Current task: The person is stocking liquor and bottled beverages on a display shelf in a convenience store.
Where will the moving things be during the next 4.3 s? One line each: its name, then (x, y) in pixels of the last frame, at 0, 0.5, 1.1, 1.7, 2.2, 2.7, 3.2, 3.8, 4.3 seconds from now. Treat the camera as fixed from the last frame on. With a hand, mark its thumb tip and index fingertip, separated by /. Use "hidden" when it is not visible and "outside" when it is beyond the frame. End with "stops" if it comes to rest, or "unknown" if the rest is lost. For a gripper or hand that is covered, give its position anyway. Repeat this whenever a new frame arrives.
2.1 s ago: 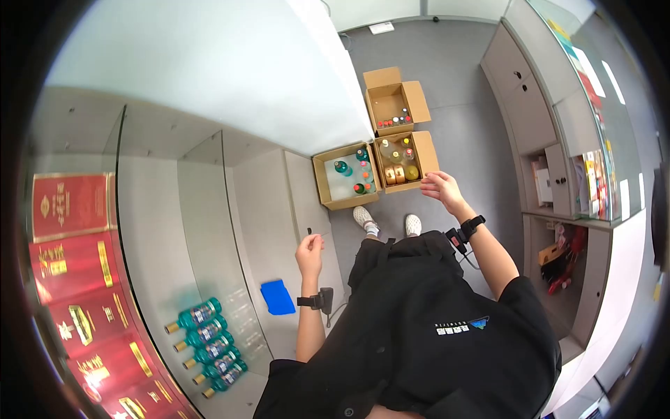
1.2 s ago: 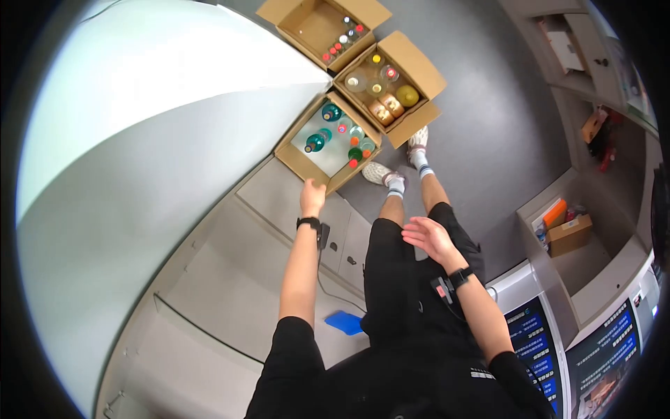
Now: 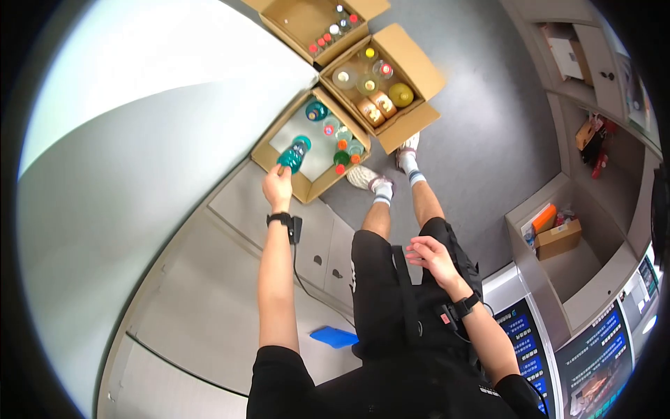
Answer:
teal liquor bottle with gold neck: (293, 156) (300, 225) (315, 296) (316, 391) outside outside outside outside outside
left hand: (289, 167)/(280, 164) (292, 253)/(281, 245) (313, 324)/(303, 315) outside outside outside outside outside outside
right hand: (417, 244)/(411, 241) (414, 292)/(406, 281) (432, 307)/(422, 289) (349, 415)/(325, 383) outside outside outside outside outside

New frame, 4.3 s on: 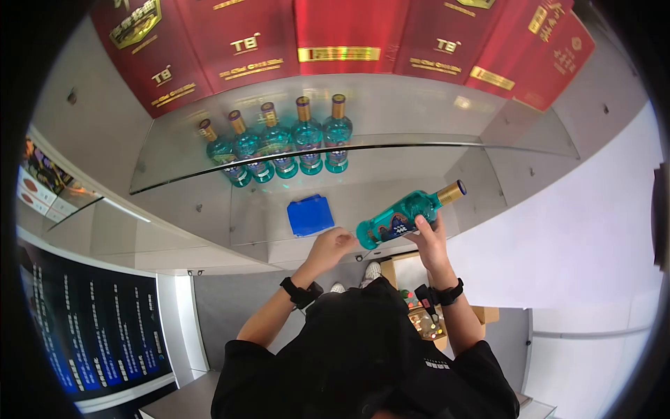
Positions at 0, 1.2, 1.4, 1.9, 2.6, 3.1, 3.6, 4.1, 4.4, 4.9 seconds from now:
teal liquor bottle with gold neck: (403, 218) (371, 142) (369, 141) stops
left hand: (356, 243)/(352, 239) (344, 242)/(340, 224) (344, 242)/(340, 224) (345, 243)/(341, 223) (343, 245)/(340, 224) (344, 242)/(341, 228) (351, 258)/(350, 256) (421, 305)/(418, 303) (442, 313)/(438, 310) (456, 294)/(452, 291)
right hand: (420, 216)/(421, 200) (366, 140)/(375, 122) (365, 140)/(372, 121) (363, 137)/(370, 117) (369, 140)/(379, 126) (424, 197)/(431, 188) (477, 265)/(475, 260) (484, 353)/(479, 348) (474, 367)/(466, 362) (464, 356)/(456, 349)

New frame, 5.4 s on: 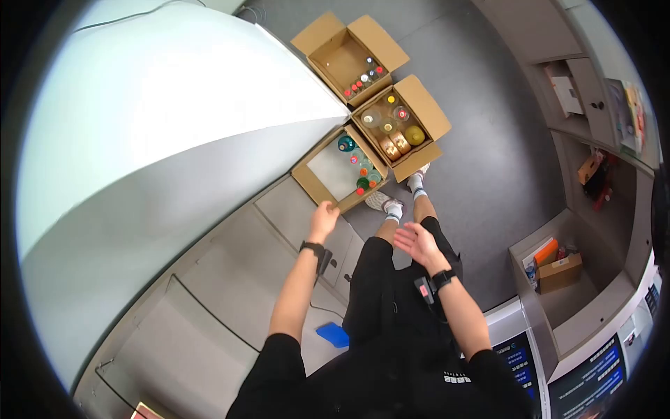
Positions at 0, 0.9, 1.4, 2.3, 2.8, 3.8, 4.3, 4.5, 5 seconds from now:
teal liquor bottle with gold neck: (347, 144) (347, 142) (338, 147) (316, 244) (308, 296) outside outside outside outside
left hand: (338, 207)/(330, 201) (349, 146)/(340, 142) (335, 156)/(328, 153) (312, 249)/(308, 246) (303, 307)/(295, 295) outside outside outside outside
right hand: (411, 222)/(403, 224) (424, 226)/(416, 226) (414, 233)/(409, 231) (415, 248)/(404, 238) (403, 250)/(385, 241) outside/(297, 404) outside outside outside

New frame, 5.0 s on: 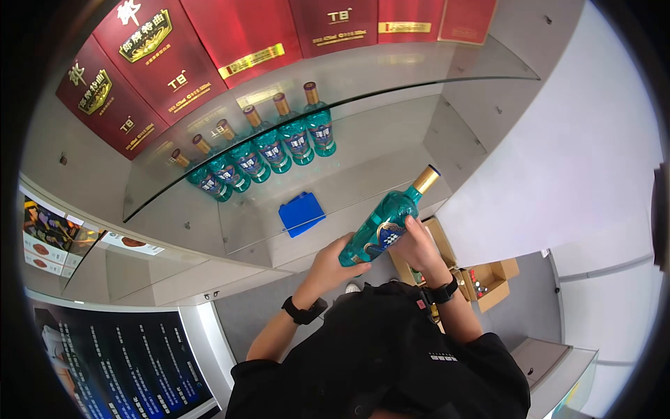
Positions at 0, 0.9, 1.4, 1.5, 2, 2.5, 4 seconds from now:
teal liquor bottle with gold neck: (385, 223) (384, 140) (359, 111) (356, 110) (347, 112) (344, 112) (343, 119)
left hand: (368, 266)/(357, 234) (344, 194)/(332, 190) (355, 203)/(337, 200) stops
right hand: (411, 215)/(391, 205) (398, 122)/(382, 126) (358, 110)/(357, 94) (353, 109)/(353, 93) (343, 109)/(345, 99) (340, 110)/(341, 99) (440, 224)/(435, 226)

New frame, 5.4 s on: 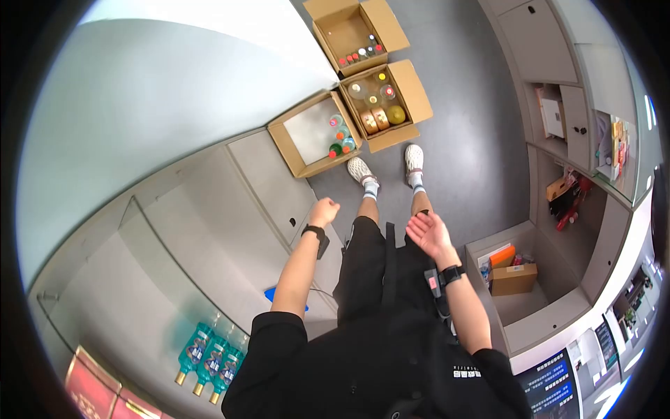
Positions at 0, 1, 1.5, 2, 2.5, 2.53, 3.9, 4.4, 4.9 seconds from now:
green bottle with red cap: (335, 150) (333, 152) (323, 170) (314, 214) (308, 252) (307, 255) (296, 378) (273, 379) (279, 387)
left hand: (338, 206)/(332, 205) (334, 156)/(330, 154) (320, 180)/(316, 178) (312, 226)/(307, 221) (306, 260)/(301, 257) (306, 263)/(301, 259) (286, 408)/(264, 399) (318, 383)/(293, 376) (317, 396)/(301, 387)
right hand: (430, 212)/(418, 217) (414, 237)/(405, 238) (420, 220)/(409, 221) (434, 193)/(416, 195) (415, 151)/(395, 157) (408, 149)/(387, 156) (316, 393)/(277, 375) (260, 410)/(248, 395) (257, 405)/(257, 395)

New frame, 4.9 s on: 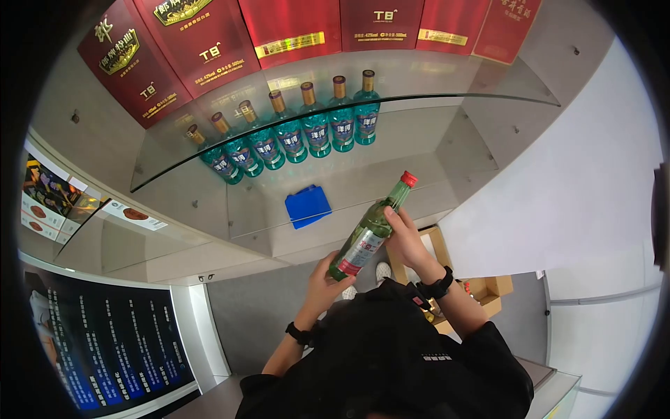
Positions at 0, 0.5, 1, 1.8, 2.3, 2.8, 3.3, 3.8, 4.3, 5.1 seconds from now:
green bottle with red cap: (367, 233) (392, 204) (421, 162) (398, 107) (390, 105) stops
left hand: (354, 279)/(341, 252) (378, 243)/(361, 219) (400, 208)/(383, 190) (376, 219)/(351, 204) (374, 218)/(349, 206) (374, 218)/(351, 206) (364, 225)/(349, 211) (319, 244)/(310, 235) (330, 268)/(327, 260) (399, 296)/(396, 288)
right hand: (389, 209)/(378, 207) (419, 178)/(405, 179) (447, 137)/(432, 140) (399, 100)/(394, 93) (391, 98)/(387, 91) (390, 98)/(390, 89) (388, 103)/(390, 98) (398, 102)/(405, 100) (464, 212)/(456, 213) (486, 339)/(482, 337)

